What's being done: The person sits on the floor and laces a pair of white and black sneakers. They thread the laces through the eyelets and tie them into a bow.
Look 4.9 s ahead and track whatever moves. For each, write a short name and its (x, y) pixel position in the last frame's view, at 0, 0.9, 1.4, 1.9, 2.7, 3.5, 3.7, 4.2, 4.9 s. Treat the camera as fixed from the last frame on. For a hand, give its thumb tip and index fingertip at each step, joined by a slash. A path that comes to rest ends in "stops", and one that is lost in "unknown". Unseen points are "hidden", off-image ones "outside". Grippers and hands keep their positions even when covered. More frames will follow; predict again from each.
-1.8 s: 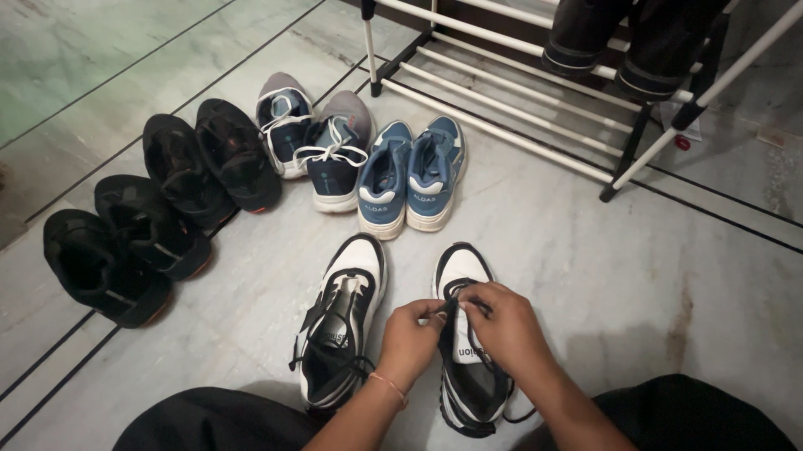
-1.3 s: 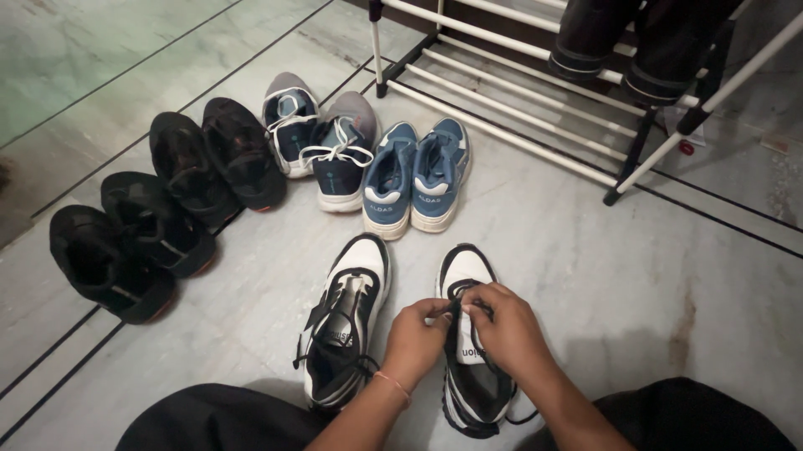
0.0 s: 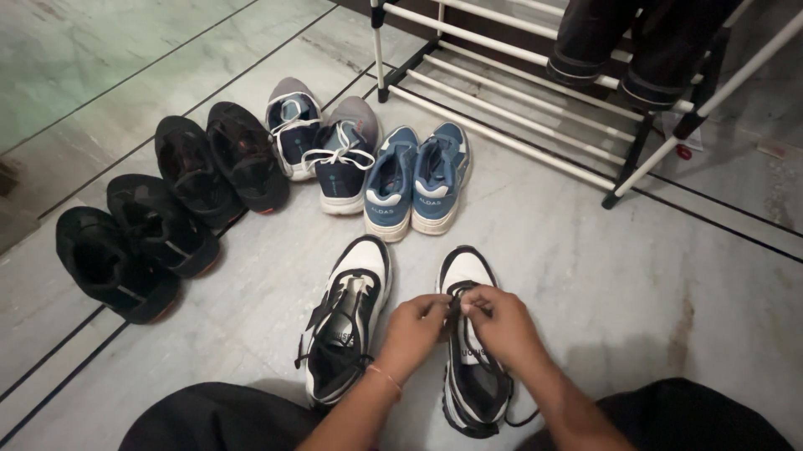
white and black sneaker: (473, 341) (470, 342) (474, 343) (476, 341) (473, 344) (478, 357) (478, 357) (478, 357) (471, 353)
black shoelace: (457, 298) (464, 300) (452, 298) (459, 305) (446, 303) (486, 315) (470, 306) (484, 322) (465, 309)
left hand: (444, 304)/(451, 299) (446, 315)/(448, 300) (399, 278)/(402, 278) (409, 298)/(399, 269) (386, 289)/(386, 287) (456, 310)/(463, 303) (382, 287)/(393, 283) (466, 323)/(473, 314) (470, 333)/(475, 317)
right hand: (465, 307)/(465, 298) (470, 329)/(490, 273) (487, 333)/(521, 282) (487, 329)/(516, 279) (486, 327)/(510, 294) (532, 325)/(527, 324) (547, 317)/(543, 320) (510, 324)/(497, 319) (491, 324)/(492, 307)

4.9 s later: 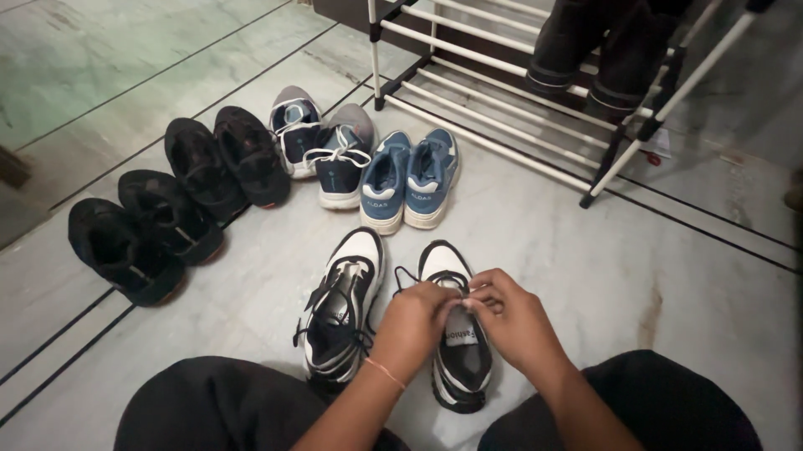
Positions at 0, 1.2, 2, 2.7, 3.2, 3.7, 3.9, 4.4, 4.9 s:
black shoelace: (452, 286) (402, 290) (396, 293) (397, 293) (402, 294) (500, 290) (508, 297) (462, 288) (491, 293)
left hand: (455, 304)/(460, 291) (457, 296)/(455, 291) (451, 303)/(459, 292) (452, 300)/(459, 262) (449, 299)/(454, 248) (446, 300)/(435, 244) (447, 302)/(429, 245) (452, 316)/(416, 259) (457, 323)/(433, 278)
right hand: (475, 301)/(476, 287) (480, 301)/(472, 297) (478, 303)/(471, 300) (479, 294)/(471, 293) (474, 297)/(471, 297) (665, 256)/(656, 254) (683, 258)/(680, 250) (480, 296)/(479, 289) (547, 268)/(551, 257)

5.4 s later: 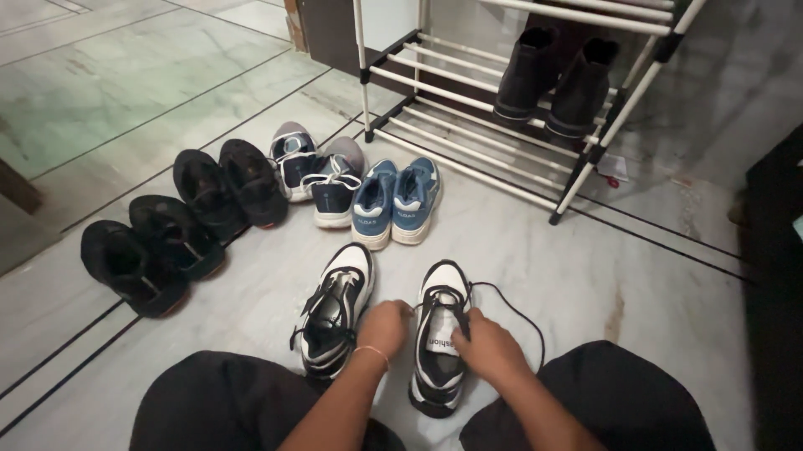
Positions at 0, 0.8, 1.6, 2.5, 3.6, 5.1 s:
black shoelace: (444, 301) (411, 302) (441, 287) (456, 290) stops
left hand: (405, 312)/(410, 310) (387, 272)/(400, 266) (424, 294)/(422, 267) (442, 305)/(439, 301) (444, 306)/(443, 303) (434, 314)/(444, 280)
right hand: (454, 331)/(469, 323) (436, 311)/(416, 312) (454, 292)/(450, 288) (469, 311)/(462, 312) (465, 310)/(458, 313) (458, 311)/(452, 310)

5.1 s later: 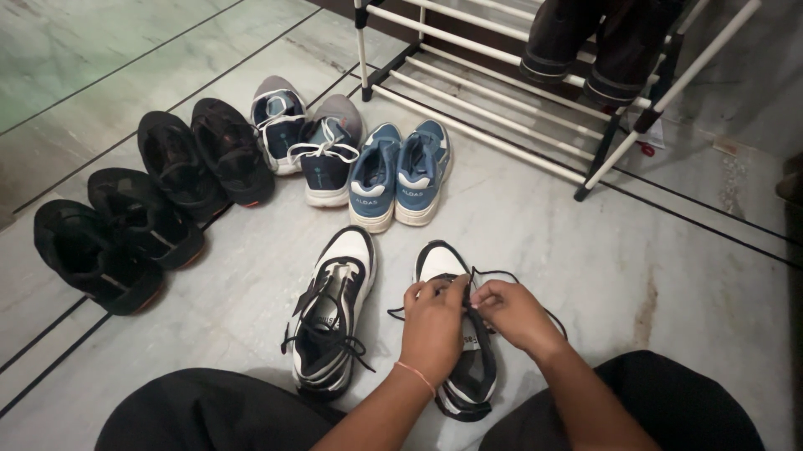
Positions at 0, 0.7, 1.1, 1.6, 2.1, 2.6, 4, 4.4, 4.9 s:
black shoelace: (474, 281) (472, 280) (475, 278) (510, 289) (467, 295) (493, 303) (491, 292) (481, 289) (473, 277)
left hand: (454, 317)/(466, 278) (456, 316)/(462, 269) (454, 312)/(451, 267) (452, 317)/(439, 266) (456, 319)/(421, 266) (450, 320)/(412, 270) (451, 295)/(454, 296) (393, 296)/(403, 294) (416, 269)/(429, 249)
right hand: (478, 306)/(471, 304) (473, 305)/(474, 302) (473, 302)/(476, 298) (626, 249)/(632, 249) (494, 298)/(487, 289) (548, 329)/(550, 326) (561, 248)/(542, 240) (562, 246)/(544, 240) (501, 279)/(493, 250)

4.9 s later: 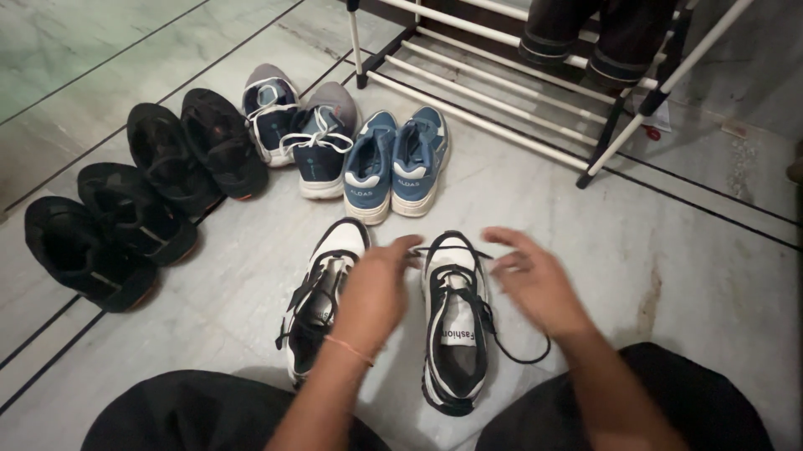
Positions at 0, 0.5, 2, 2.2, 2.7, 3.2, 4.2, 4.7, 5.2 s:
black shoelace: (464, 269) (487, 273) (462, 276) (459, 278) (458, 277) (451, 283) (435, 296) (396, 292) (442, 300)
left hand: (405, 263)/(418, 241) (434, 279)/(421, 256) (431, 304)/(439, 296) (430, 303)/(437, 296) (434, 307)/(436, 290) (435, 295)/(440, 293) (380, 261)/(377, 262) (124, 273)/(122, 269) (330, 250)/(326, 236)
right hand: (495, 270)/(487, 241) (534, 247)/(526, 235) (452, 297)/(456, 294) (449, 298)/(454, 296) (450, 301)/(450, 298) (451, 296)/(450, 289) (471, 322)/(494, 266) (477, 317)/(497, 268) (497, 324)/(506, 300)

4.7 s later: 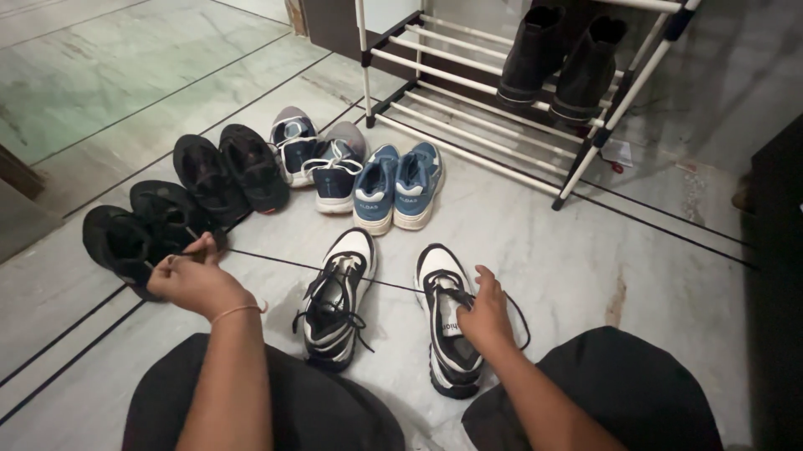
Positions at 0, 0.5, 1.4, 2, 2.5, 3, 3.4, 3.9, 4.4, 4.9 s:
black shoelace: (395, 286) (433, 286) (449, 284) stops
left hand: (181, 255)/(179, 253) (344, 240)/(341, 230) (447, 295)/(447, 266) (443, 291)/(446, 265) (441, 289)/(447, 264) (440, 293)/(448, 269) (440, 301)/(452, 274) (438, 303)/(448, 263) stops
right hand: (464, 309)/(480, 267) (479, 309)/(488, 292) (464, 301)/(458, 300) (461, 303)/(456, 303) (458, 305)/(459, 302) (458, 305)/(458, 305) (457, 304)/(458, 304) (461, 298)/(454, 297) stops

